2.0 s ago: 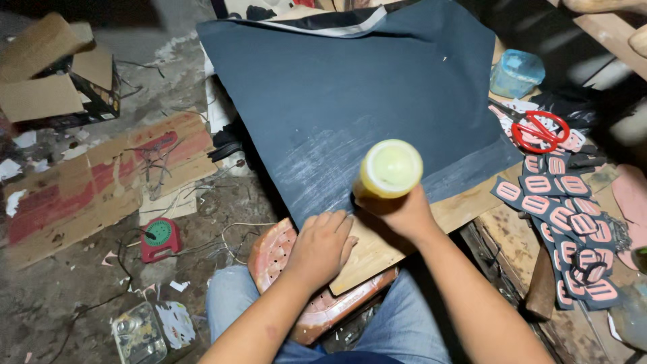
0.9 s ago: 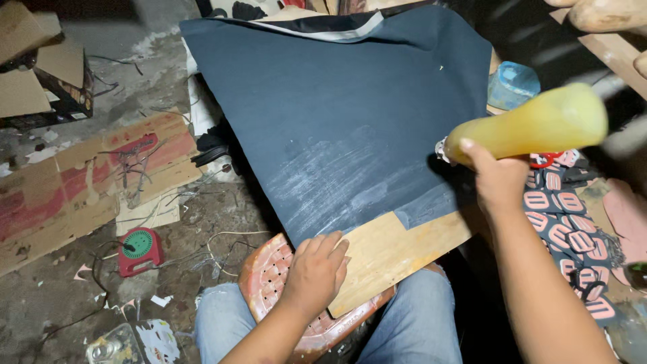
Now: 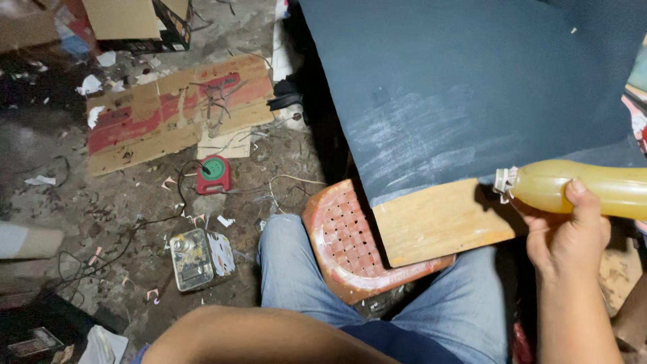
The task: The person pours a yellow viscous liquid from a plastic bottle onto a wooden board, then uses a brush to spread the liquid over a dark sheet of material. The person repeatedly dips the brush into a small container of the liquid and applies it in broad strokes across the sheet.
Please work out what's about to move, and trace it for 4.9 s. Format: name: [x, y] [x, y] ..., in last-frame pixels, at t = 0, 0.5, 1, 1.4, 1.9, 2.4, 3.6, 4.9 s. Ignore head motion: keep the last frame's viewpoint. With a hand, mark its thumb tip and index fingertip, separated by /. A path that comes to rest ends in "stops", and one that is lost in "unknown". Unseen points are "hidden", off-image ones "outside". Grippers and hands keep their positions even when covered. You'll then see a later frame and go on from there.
plastic bottle of yellow glue: [596, 188] [615, 190] [623, 194] [620, 188] outside [557, 142] [576, 134] outside
left hand: [562, 209]/[541, 207] outside/[636, 348] [306, 232]/[302, 221] [312, 232]/[304, 222] [316, 233]/[309, 224] [430, 241]/[434, 205] [417, 274]/[434, 207] [407, 272]/[431, 210]
right hand: [575, 186]/[569, 170] [591, 183]/[564, 168] outside/[603, 174] [640, 188]/[604, 166] [604, 166]/[608, 144] [510, 163]/[522, 147] [533, 157]/[561, 132] outside

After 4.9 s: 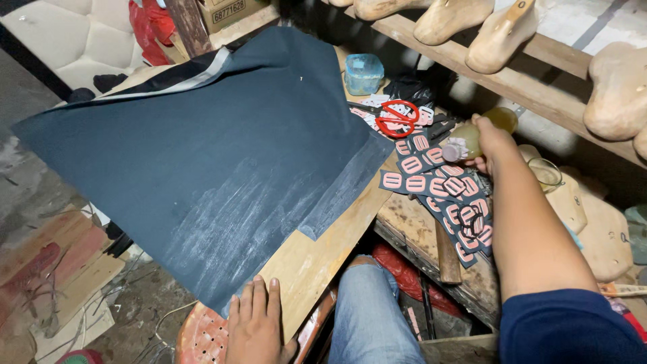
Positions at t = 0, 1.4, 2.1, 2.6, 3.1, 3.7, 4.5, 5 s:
large dark blue-gray sheet: [222, 157] [213, 170] [226, 153] [226, 153] [231, 152] [213, 160] [245, 149] [240, 150]
small square tub of yellow glue: [527, 238] [527, 238] [527, 238] [529, 227] [449, 220] [293, 263] [302, 269] [300, 277]
small cream brush with red tip: hidden hidden [553, 231] [547, 228] [476, 232] [284, 265] [304, 264] [307, 274]
right hand: [473, 115]/[466, 138] [298, 115]/[291, 106] [383, 179]/[392, 163] [518, 243]/[556, 219] [452, 254]/[468, 220] [295, 303]/[296, 253] [368, 127]/[379, 107] [331, 276]/[334, 267]

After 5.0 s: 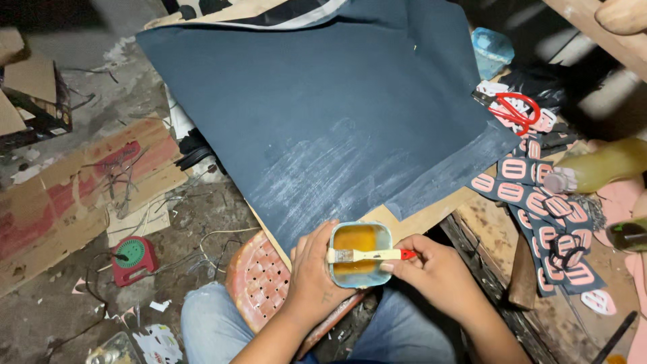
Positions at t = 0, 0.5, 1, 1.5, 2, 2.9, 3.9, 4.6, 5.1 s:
small square tub of yellow glue: [360, 255] [356, 292] [340, 292] [336, 281] [345, 284] [350, 284] [300, 178] [280, 150] [282, 149]
small cream brush with red tip: [372, 255] [403, 295] [517, 231] [522, 225] stops
orange-handled brush: outside outside outside outside outside [456, 310] [437, 190] [416, 184] [387, 206]
left hand: [366, 283]/[335, 222] [359, 315]/[327, 258] [349, 319]/[304, 261] [349, 308]/[322, 252] [350, 301]/[325, 240] [361, 307]/[319, 249] [318, 206]/[270, 158] [298, 180]/[253, 139] [300, 179]/[250, 142]
right hand: [394, 265]/[397, 257] [436, 293]/[429, 280] [527, 225]/[546, 216] [577, 282]/[605, 275] outside [447, 319]/[434, 298] [435, 193]/[433, 185] [402, 186]/[402, 185] [372, 206]/[380, 203]

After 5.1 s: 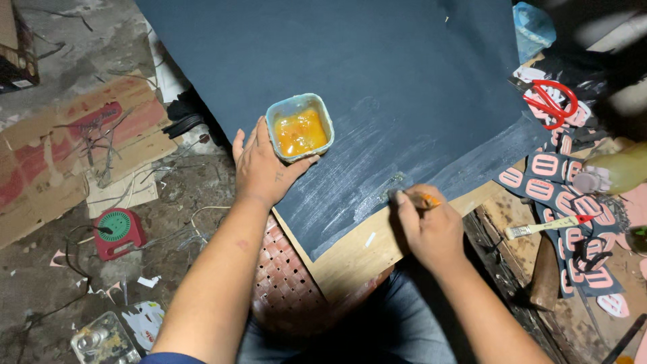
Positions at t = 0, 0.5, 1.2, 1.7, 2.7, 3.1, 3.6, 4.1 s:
orange-handled brush: [416, 199] [408, 187] [330, 229] [466, 163] [422, 181] [449, 179] [317, 125] [371, 139]
right hand: [399, 198]/[406, 195] [392, 192]/[397, 189] [334, 230]/[333, 217] [445, 166]/[449, 162] [414, 186]/[417, 179] [443, 178]/[443, 172] [319, 136]/[312, 125] [374, 144]/[375, 137]

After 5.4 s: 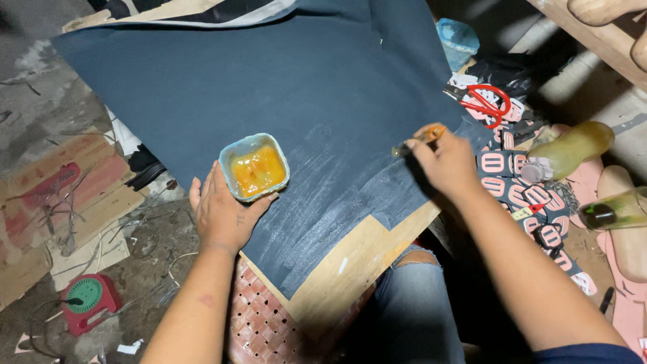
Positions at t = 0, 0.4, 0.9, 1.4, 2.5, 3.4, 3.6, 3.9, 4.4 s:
orange-handled brush: [419, 142] [334, 210] [420, 145] [336, 193] [324, 200] [261, 166] [259, 173] [326, 158] [332, 182]
left hand: [276, 198]/[225, 161] [276, 198]/[222, 160] [275, 197]/[220, 159] [277, 196]/[219, 159] [276, 197]/[220, 159] [275, 202]/[229, 151] [276, 201]/[227, 151] [270, 195]/[223, 144] [272, 194]/[224, 141]
right hand: [410, 143]/[414, 141] [331, 213]/[336, 209] [419, 144]/[424, 141] [336, 188]/[338, 189] [311, 207]/[315, 208] [264, 172]/[256, 162] [263, 180]/[260, 170] [322, 154]/[325, 150] [328, 176]/[326, 180]

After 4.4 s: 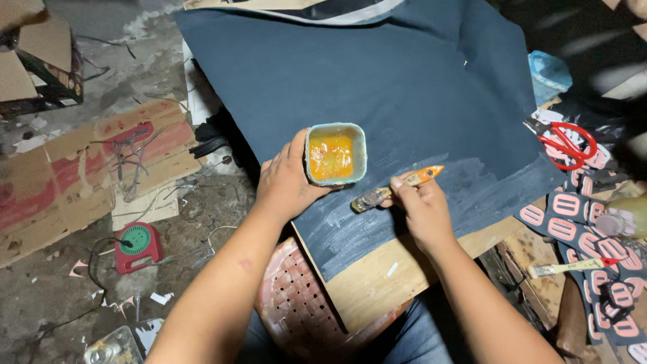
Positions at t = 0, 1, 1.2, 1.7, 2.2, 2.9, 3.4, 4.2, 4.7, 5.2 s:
small square tub of yellow glue: [336, 154] [321, 133] [309, 123] [309, 122] [310, 121] [309, 120] [309, 122] [308, 123] [305, 126] [303, 126]
orange-handled brush: [397, 188] [390, 188] [387, 187] [342, 229] [338, 248] [372, 230] [365, 251] [424, 153] [407, 165] [383, 175]
left hand: [339, 187]/[309, 129] [323, 165]/[289, 114] [318, 154]/[278, 103] [320, 153]/[272, 108] stops
right hand: [395, 182]/[391, 186] [388, 187]/[391, 183] [379, 191]/[385, 184] [340, 242]/[337, 228] [332, 261]/[332, 247] [364, 241]/[364, 227] [361, 259]/[358, 244] [414, 154]/[417, 152] [400, 169]/[407, 165] [384, 174]/[387, 170]

